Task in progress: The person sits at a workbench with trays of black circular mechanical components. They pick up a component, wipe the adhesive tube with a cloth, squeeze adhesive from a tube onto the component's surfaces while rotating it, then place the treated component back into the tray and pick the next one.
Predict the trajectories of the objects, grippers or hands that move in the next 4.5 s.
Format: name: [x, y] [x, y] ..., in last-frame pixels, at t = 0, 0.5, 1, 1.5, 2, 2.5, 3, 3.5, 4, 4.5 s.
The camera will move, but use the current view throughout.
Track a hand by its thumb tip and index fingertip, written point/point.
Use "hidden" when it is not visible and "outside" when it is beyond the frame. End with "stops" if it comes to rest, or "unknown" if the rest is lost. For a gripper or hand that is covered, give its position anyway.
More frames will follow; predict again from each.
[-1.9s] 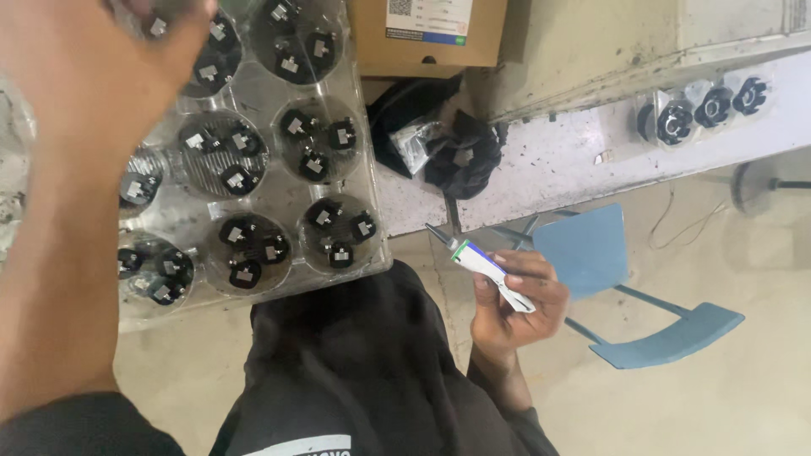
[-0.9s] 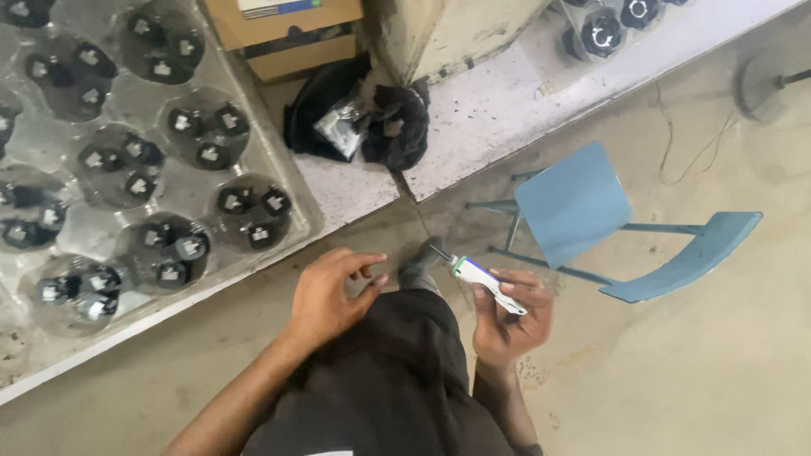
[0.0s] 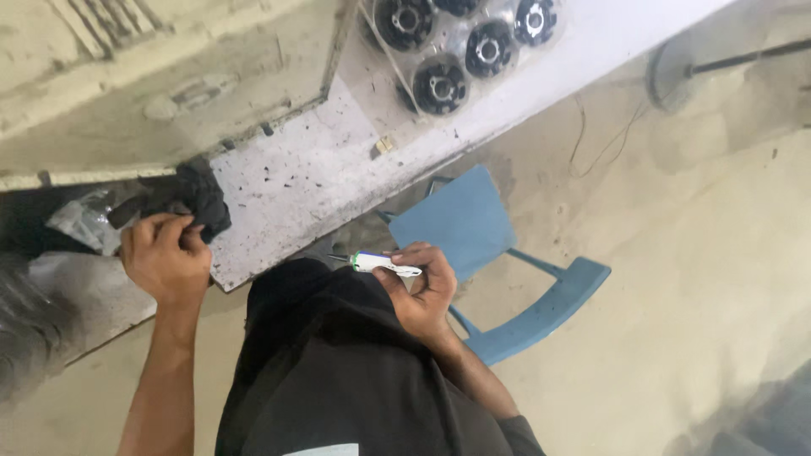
white and blue adhesive tube: [376, 263] [352, 169] [379, 108] [394, 127] [427, 179] [427, 189] [442, 179] [433, 181] [435, 181] [441, 179]
dark grey cloth: [184, 203] [305, 198] [348, 135] [348, 118] [409, 185] [403, 187] [410, 178] [402, 176] stops
left hand: [193, 220]/[194, 216] [284, 209]/[270, 200] [331, 164]/[314, 158] [366, 148]/[355, 142] [410, 210]/[407, 198] [398, 206]/[398, 192] [415, 191]/[415, 178] [408, 179]/[406, 176] [410, 179]/[409, 176] [417, 180]/[414, 173]
right hand: [380, 271]/[400, 261] [352, 173]/[361, 150] [382, 107]/[384, 86] [400, 135]/[404, 112] [439, 166]/[431, 148] [447, 177]/[441, 163] [447, 193]/[442, 187] [443, 185]/[439, 193] [440, 183]/[437, 191] [441, 191]/[441, 193]

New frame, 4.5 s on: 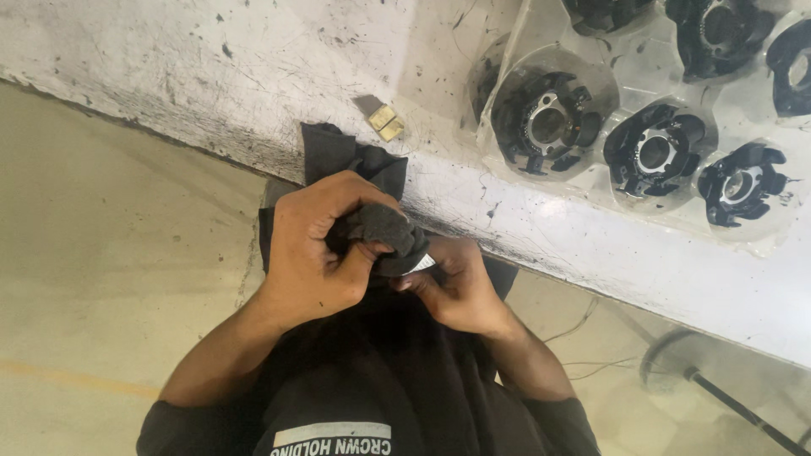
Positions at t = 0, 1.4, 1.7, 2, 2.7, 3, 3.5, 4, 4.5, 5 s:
white and blue adhesive tube: [416, 262] [405, 268] [397, 267] [400, 273] [396, 271] [394, 273] [391, 272] [409, 267] [408, 265] [406, 259]
left hand: [381, 231]/[387, 217] [368, 236]/[371, 224] [357, 228]/[359, 222] [360, 231]/[363, 225] [365, 226]/[361, 218] [365, 230]/[363, 225] [351, 228]/[352, 223] [376, 231]/[370, 223] [367, 234]/[373, 221] [369, 231]/[371, 218]
right hand: [402, 274]/[399, 276] [406, 298]/[417, 278] [413, 299]/[424, 281] [415, 304]/[434, 294] [415, 297]/[409, 290] [419, 285]/[415, 287] [425, 285]/[413, 282] [430, 263]/[422, 269] [403, 282]/[410, 271] [394, 273]/[392, 263]

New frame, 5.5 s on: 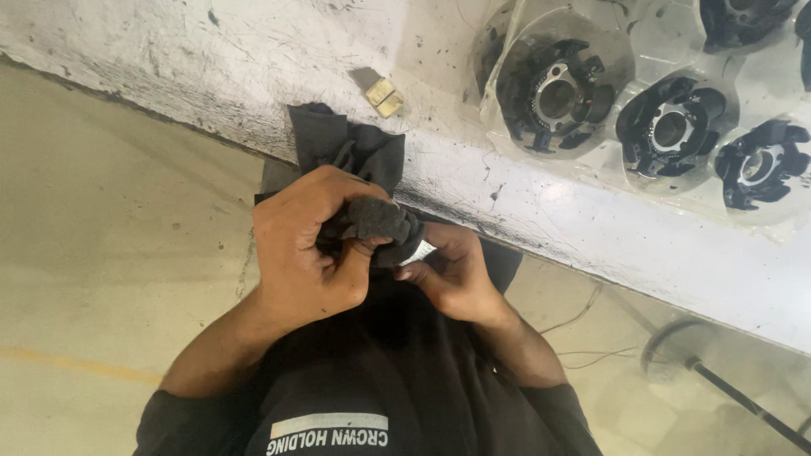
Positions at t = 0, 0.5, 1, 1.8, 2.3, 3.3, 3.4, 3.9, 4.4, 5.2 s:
white and blue adhesive tube: [414, 251] [413, 255] [404, 260] [399, 254] [400, 263] [394, 275] [397, 280] [399, 276] [401, 276] [403, 284]
dark grey cloth: [362, 190] [362, 189] [357, 191] [353, 190] [355, 190] [350, 190] [353, 192] [354, 199] [368, 200] [363, 217]
left hand: [378, 217]/[379, 204] [380, 219]/[378, 208] [371, 220]/[371, 204] [368, 218]/[363, 201] [376, 220]/[368, 203] [364, 217]/[359, 210] [369, 226]/[363, 219] [373, 234]/[364, 220] [381, 211]/[383, 212] [373, 241]/[367, 229]
right hand: [400, 265]/[396, 259] [402, 270]/[399, 273] [424, 266]/[403, 261] [423, 276]/[400, 262] [419, 279]/[394, 279] [409, 326]/[404, 302] [413, 326]/[404, 306] [408, 307]/[397, 291] [408, 329]/[408, 329] [404, 354]/[400, 314]

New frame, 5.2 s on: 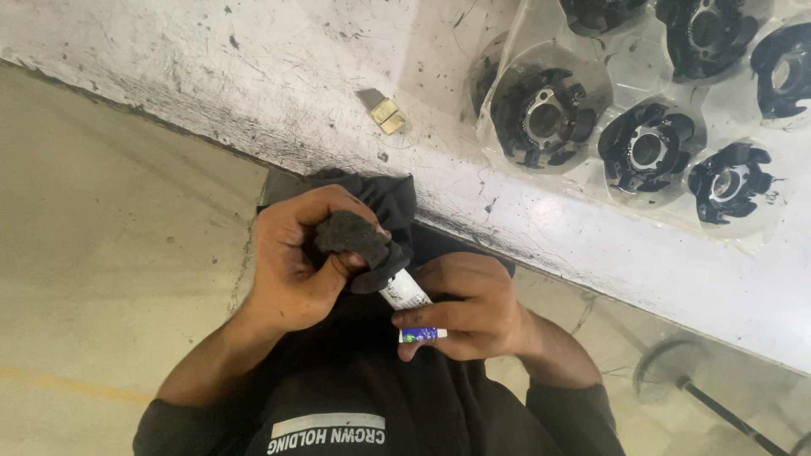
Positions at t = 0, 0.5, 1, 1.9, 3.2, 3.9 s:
white and blue adhesive tube: [402, 290] [429, 273] [435, 248] [473, 227] [621, 255] [546, 272]
dark grey cloth: [365, 225] [372, 242] [377, 232] [228, 63] [217, 47] [217, 47]
black circular stator core: [544, 119] [544, 119] [544, 119] [544, 119] [548, 107] [458, 156]
left hand: [374, 248]/[369, 237] [367, 255]/[374, 239] [377, 230]/[380, 216] [200, 58]/outside [550, 174]/[539, 119] [417, 187]/[460, 83]
right hand: [402, 359]/[399, 320] [416, 304]/[422, 249] [433, 261]/[451, 235] [490, 243]/[477, 208] [629, 282]/[640, 237] [548, 303]/[574, 270]

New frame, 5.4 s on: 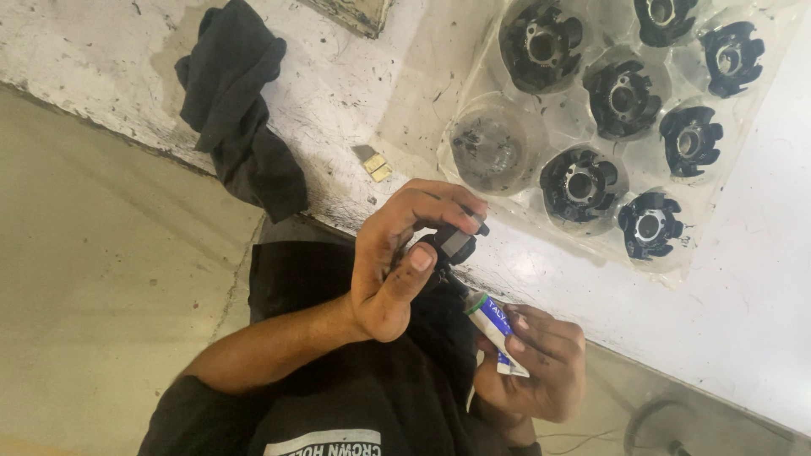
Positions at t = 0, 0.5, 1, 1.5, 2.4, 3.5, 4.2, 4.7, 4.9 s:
white and blue adhesive tube: [494, 327] [495, 330] [508, 327] [501, 325] [564, 328] [561, 319] [501, 346] [493, 336] [495, 335]
black circular stator core: [444, 243] [438, 245] [426, 245] [428, 244] [498, 134] [490, 153] stops
black circular stator core: [541, 47] [541, 47] [541, 47] [541, 47] [541, 47] [483, 202] [465, 254] [458, 254] [460, 246]
left hand: [425, 252]/[462, 231] [412, 246]/[448, 225] [387, 222]/[430, 195] [395, 215]/[438, 202] [509, 95]/[512, 89] [446, 239]/[465, 154] [443, 272]/[476, 236] [448, 268]/[477, 238] [447, 255]/[475, 232]
right hand: [481, 324]/[511, 342] [479, 332]/[509, 347] [500, 335]/[536, 342] [491, 331]/[522, 341] [568, 345]/[597, 339] [563, 342]/[581, 324] [500, 347]/[531, 364] [484, 334]/[514, 357] [486, 337]/[511, 359]

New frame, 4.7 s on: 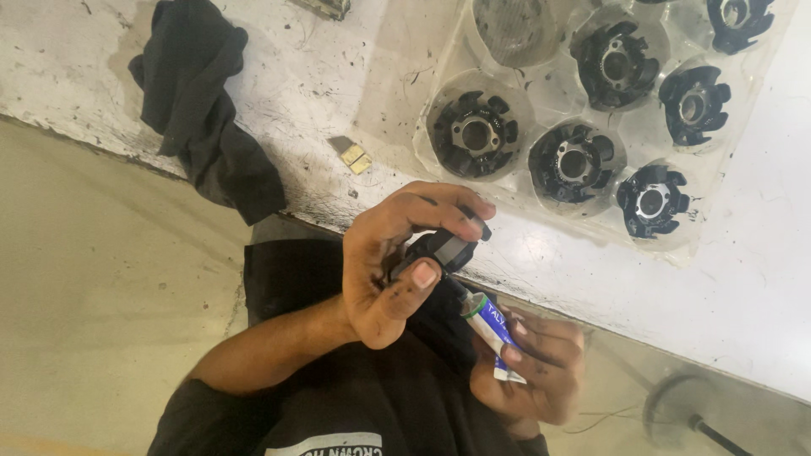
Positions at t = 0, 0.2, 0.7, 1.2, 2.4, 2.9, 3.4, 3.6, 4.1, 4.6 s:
white and blue adhesive tube: [490, 328] [492, 327] [493, 328] [504, 316] [544, 317] [536, 318] [538, 313] [569, 318] [518, 324] [508, 352]
black circular stator core: [437, 250] [440, 241] [434, 238] [422, 236] [445, 65] [478, 42] [513, 18] stops
black circular stator core: [615, 65] [615, 65] [615, 65] [615, 65] [615, 65] [615, 65] [613, 75] [585, 145] [456, 207] [460, 270]
left hand: [429, 265]/[461, 230] [427, 251]/[459, 223] [413, 238]/[446, 214] [361, 208]/[418, 182] [398, 32]/[445, 42] [559, 19]/[550, 8] [620, 109]/[613, 43] [538, 181]/[519, 165] [402, 221]/[461, 140] [451, 292]/[478, 250]
right hand: [481, 326]/[513, 349] [484, 329]/[510, 350] [481, 329]/[510, 351] [497, 315]/[534, 336] [540, 325]/[572, 331] [532, 325]/[561, 333] [539, 324]/[567, 316] [568, 334]/[598, 326] [506, 332]/[548, 337] [498, 358]/[537, 368]

